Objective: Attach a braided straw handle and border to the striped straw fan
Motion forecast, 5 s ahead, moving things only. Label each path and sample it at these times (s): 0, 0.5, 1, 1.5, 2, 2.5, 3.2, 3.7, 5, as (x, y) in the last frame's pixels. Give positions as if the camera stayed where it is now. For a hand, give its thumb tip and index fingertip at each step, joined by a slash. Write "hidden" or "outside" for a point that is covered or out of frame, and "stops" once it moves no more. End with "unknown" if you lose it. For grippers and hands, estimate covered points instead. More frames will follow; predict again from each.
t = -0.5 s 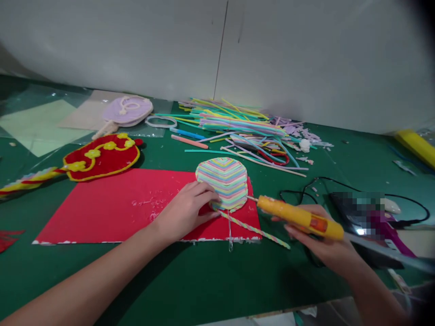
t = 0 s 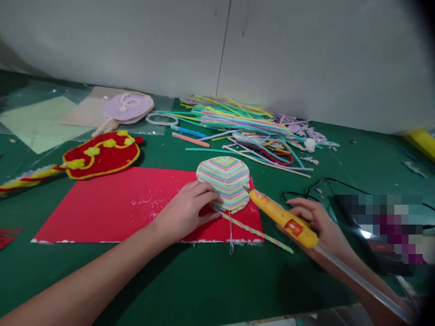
yellow hot glue gun: (285, 221) (274, 232) (261, 244) (258, 243) (258, 244) (258, 244) (265, 246) (265, 248) (258, 249)
pastel braided strip: (256, 232) (255, 232) (223, 215) (222, 214) (221, 214) (221, 214) (226, 217) stops

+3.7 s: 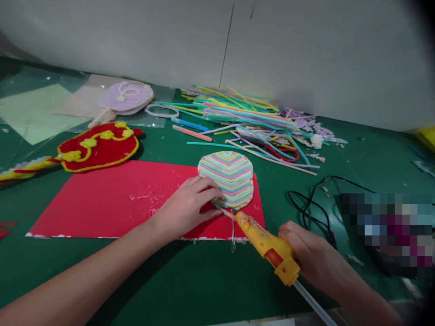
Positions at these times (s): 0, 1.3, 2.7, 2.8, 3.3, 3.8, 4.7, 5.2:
yellow hot glue gun: (268, 247) (261, 247) (294, 244) (315, 222) (316, 184) stops
pastel braided strip: (229, 215) (227, 213) (255, 230) (258, 232) (259, 227) (249, 214) (238, 209) (237, 209)
right hand: (287, 243)/(282, 252) (282, 248)/(275, 255) (303, 248)/(295, 242) (313, 232)/(311, 218) (331, 195)/(337, 182) (246, 217)/(247, 213) (247, 214)/(240, 210) (246, 211)/(241, 210)

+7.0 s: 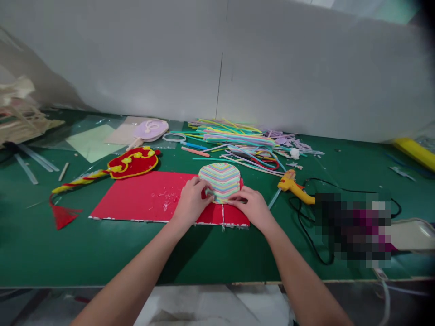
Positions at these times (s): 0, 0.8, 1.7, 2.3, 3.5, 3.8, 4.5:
left hand: (210, 194)/(210, 190) (205, 181)/(212, 173) (166, 167)/(160, 169) (187, 174)/(181, 165) (193, 182)/(190, 171) stops

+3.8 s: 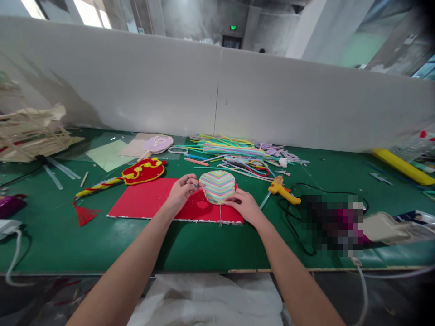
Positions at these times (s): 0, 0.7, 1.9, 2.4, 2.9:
left hand: (196, 186)/(195, 178) (195, 185)/(194, 178) (185, 174)/(183, 182) (197, 183)/(196, 178) (197, 183)/(198, 182)

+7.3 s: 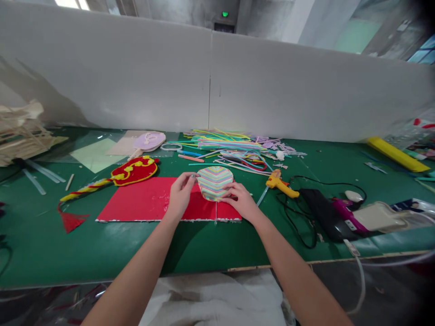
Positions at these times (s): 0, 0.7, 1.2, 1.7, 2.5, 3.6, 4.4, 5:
left hand: (196, 177)/(200, 178) (195, 184)/(193, 178) (197, 184)/(192, 177) (183, 178)/(181, 181) (182, 181)/(185, 175) (204, 187)/(206, 186) (213, 199)/(213, 197) (206, 189)/(210, 189)

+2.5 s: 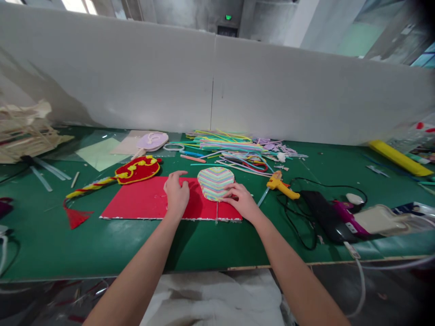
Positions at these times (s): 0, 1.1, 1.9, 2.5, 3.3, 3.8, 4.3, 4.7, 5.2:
left hand: (184, 181)/(187, 174) (205, 187)/(208, 186) (214, 199)/(214, 196) (207, 189)/(211, 189) (211, 200)/(214, 195) (205, 191)/(210, 189) (199, 191)/(199, 187) (207, 194)/(215, 188) (210, 194)/(220, 192)

